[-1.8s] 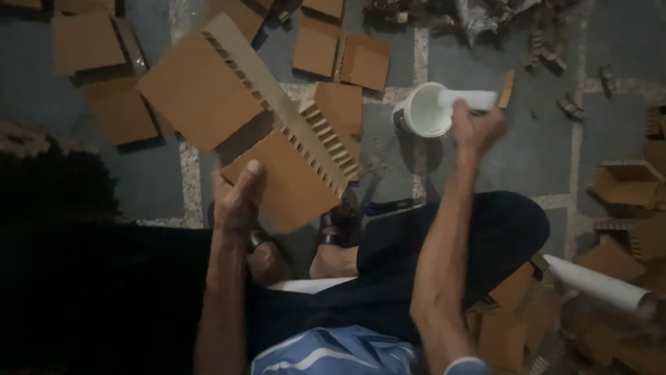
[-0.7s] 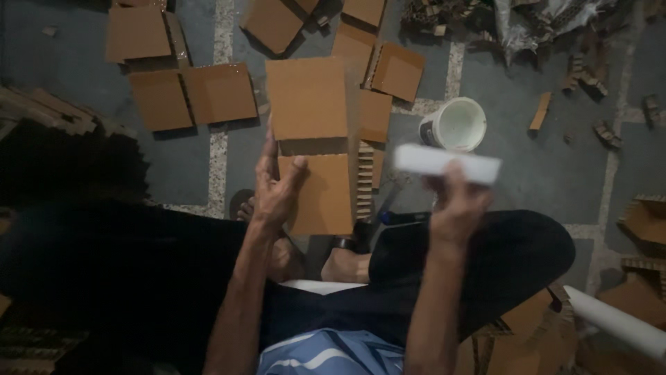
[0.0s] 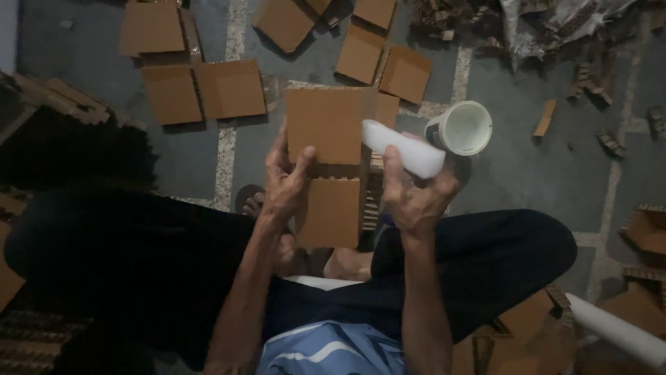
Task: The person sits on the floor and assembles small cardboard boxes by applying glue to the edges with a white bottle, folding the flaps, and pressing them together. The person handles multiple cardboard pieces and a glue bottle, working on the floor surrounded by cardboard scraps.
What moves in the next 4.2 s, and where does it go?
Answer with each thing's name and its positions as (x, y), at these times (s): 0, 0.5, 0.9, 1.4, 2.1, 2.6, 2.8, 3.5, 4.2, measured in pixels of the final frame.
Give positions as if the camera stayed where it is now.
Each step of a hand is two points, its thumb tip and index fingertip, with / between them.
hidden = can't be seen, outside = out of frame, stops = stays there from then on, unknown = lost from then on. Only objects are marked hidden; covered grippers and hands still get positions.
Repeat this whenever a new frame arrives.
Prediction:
brown honeycomb cardboard box blank: (330, 167) (336, 176) (329, 173) (331, 175) (343, 182) (347, 189) (353, 188) (326, 167) (313, 153)
white foam glue applicator: (404, 149) (422, 130) (401, 194) (417, 178) (424, 188) (447, 171) (471, 171) (409, 235) (420, 214)
left hand: (313, 150)/(298, 114) (320, 155)/(318, 127) (311, 155)/(310, 127) (314, 159)/(318, 135) (325, 165)/(329, 140) (337, 176)/(336, 139) (339, 175)/(341, 142) (304, 150)/(309, 124) (279, 137)/(291, 120)
right hand: (393, 157)/(408, 143) (410, 136)/(424, 127) (397, 189)/(404, 180) (414, 175)/(419, 166) (424, 186)/(429, 177) (434, 180)/(445, 166) (453, 178)/(465, 165) (406, 235)/(407, 230) (420, 219)/(425, 212)

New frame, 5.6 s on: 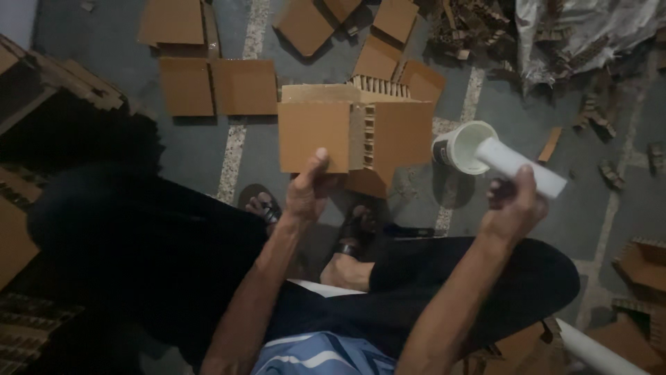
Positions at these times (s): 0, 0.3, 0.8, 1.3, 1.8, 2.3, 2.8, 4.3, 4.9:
brown honeycomb cardboard box blank: (354, 130) (352, 132) (342, 138) (348, 139) (352, 136) (344, 133) (340, 137) (376, 125) (376, 140)
white foam glue applicator: (520, 168) (411, 187) (399, 119) (420, 135) (404, 176) (394, 205) (453, 170) (506, 136) (470, 181)
left hand: (320, 152)/(332, 145) (326, 159)/(337, 150) (328, 163)/(343, 153) (325, 163)/(342, 154) (321, 161)/(339, 156) (313, 159)/(330, 151) (297, 150)/(316, 134) (344, 166)/(340, 159) (351, 172)/(345, 147)
right hand: (522, 166)/(515, 163) (402, 188)/(422, 171) (389, 126)/(405, 112) (406, 139)/(425, 129) (389, 176)/(405, 165) (395, 203)/(404, 191) (408, 182)/(464, 161) (502, 137)/(512, 143) (460, 178)/(467, 169)

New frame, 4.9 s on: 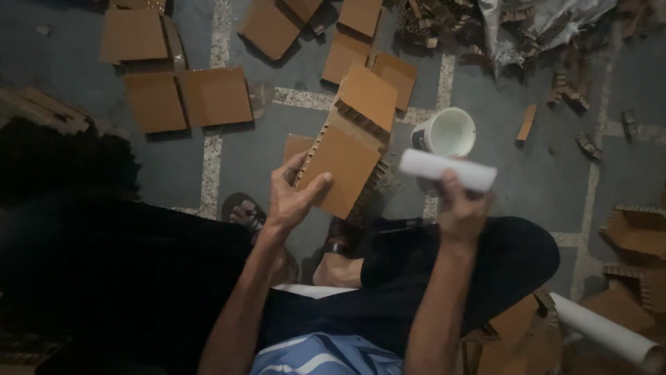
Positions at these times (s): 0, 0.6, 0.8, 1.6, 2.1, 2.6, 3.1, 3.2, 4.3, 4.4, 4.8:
brown honeycomb cardboard box blank: (352, 141) (355, 143) (355, 137) (350, 141) (357, 135) (334, 126) (317, 127) (312, 129) (305, 129) (308, 130) (317, 136)
white foam glue applicator: (447, 171) (380, 171) (368, 160) (394, 179) (373, 161) (484, 139) (451, 138) (455, 137) (384, 210) (390, 212) (442, 170)
left hand: (330, 175)/(322, 151) (338, 189)/(331, 161) (338, 191)/(331, 163) (332, 184)/(322, 155) (335, 187)/(324, 156) (309, 170)/(305, 154) (307, 173)/(304, 151) (305, 180)/(310, 160) (322, 182)/(322, 168) (322, 182)/(322, 171) (310, 194)/(319, 177)
right hand: (437, 169)/(443, 160) (369, 171)/(380, 151) (358, 163)/(368, 141) (394, 185)/(396, 164) (373, 173)/(380, 146) (471, 141)/(483, 140) (446, 140)/(459, 139) (450, 136)/(462, 134) (377, 215)/(390, 199) (385, 213)/(398, 202) (435, 178)/(449, 162)

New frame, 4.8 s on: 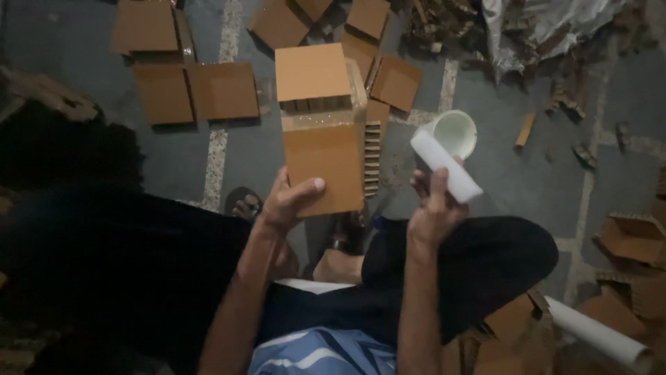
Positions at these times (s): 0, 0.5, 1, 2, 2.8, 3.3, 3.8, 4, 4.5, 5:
brown honeycomb cardboard box blank: (326, 127) (338, 138) (337, 118) (345, 150) (332, 142) (337, 157) (336, 146) (336, 152) (335, 143) (333, 150)
white foam glue applicator: (446, 166) (397, 151) (422, 158) (410, 146) (392, 203) (401, 135) (400, 211) (425, 162) (404, 210) (457, 134)
left hand: (316, 183)/(325, 169) (300, 178)/(321, 158) (347, 190)/(341, 167) (336, 171)/(325, 144) (321, 164)/(313, 142) (334, 172)/(325, 147) (326, 165)/(316, 139) (330, 169)/(319, 141) (321, 160)/(310, 133) (321, 166)/(309, 137)
right hand: (439, 173)/(453, 158) (388, 172)/(399, 143) (379, 170)/(416, 148) (390, 142)/(418, 137) (380, 204)/(395, 191) (388, 136)/(412, 125) (391, 208)/(405, 199) (405, 158)/(423, 148) (399, 204)/(410, 201) (453, 136)/(466, 136)

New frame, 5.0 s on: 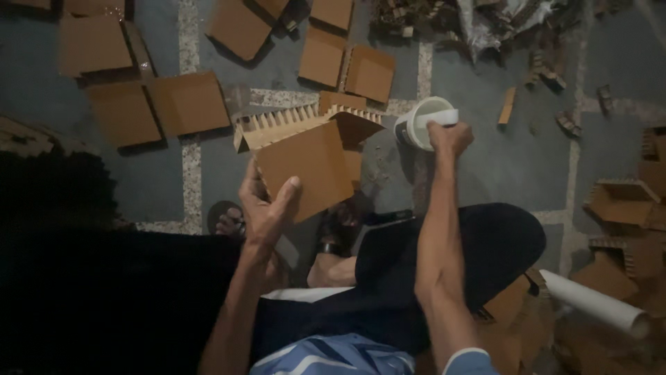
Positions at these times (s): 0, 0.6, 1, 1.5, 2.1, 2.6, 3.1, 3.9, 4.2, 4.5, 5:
brown honeycomb cardboard box blank: (305, 158) (310, 154) (313, 165) (311, 173) (316, 181) (312, 170) (312, 170) (310, 156) (302, 163) (303, 154) (295, 153)
white foam glue applicator: (437, 119) (435, 135) (440, 150) (380, 176) (332, 172) (401, 169) (368, 172) (387, 202) (382, 151) (386, 200) (366, 219)
left hand: (294, 177)/(278, 148) (300, 173)/(292, 155) (304, 181)/(297, 156) (312, 190)/(308, 164) (315, 195)/(315, 166) (310, 188)/(304, 162) (312, 189)/(305, 161) (295, 177)/(292, 158) (295, 181)/(289, 161) (292, 177)/(284, 154) (283, 172)/(278, 151)
right hand: (433, 121)/(446, 119) (444, 127)/(445, 133) (432, 155)/(439, 139) (370, 180)/(373, 160) (332, 176)/(327, 152) (392, 174)/(394, 154) (367, 172)/(366, 150) (381, 211)/(394, 197) (371, 162)/(388, 153) (372, 206)/(386, 200) (360, 216)/(376, 205)

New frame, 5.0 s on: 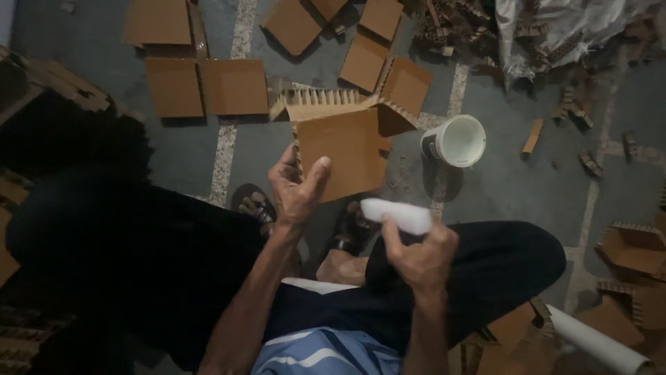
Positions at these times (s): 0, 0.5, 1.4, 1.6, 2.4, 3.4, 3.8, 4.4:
brown honeycomb cardboard box blank: (339, 143) (336, 138) (233, 130) (245, 126) (293, 127) (303, 120) (305, 122) (309, 120)
white foam glue applicator: (396, 216) (396, 198) (402, 180) (423, 175) (508, 170) (449, 180) (439, 178) (437, 176)
left hand: (326, 158)/(323, 139) (325, 158)/(320, 138) (227, 154)/(207, 149) (232, 151)/(216, 144) (278, 149)/(271, 138) (290, 142)/(280, 130) (294, 143)/(287, 135) (294, 143)/(295, 130)
right hand: (391, 212)/(407, 204) (386, 199)/(407, 195) (390, 179)/(407, 175) (418, 174)/(429, 172) (504, 183)/(514, 169) (442, 187)/(456, 181) (432, 180)/(450, 179) (450, 201)/(467, 198)

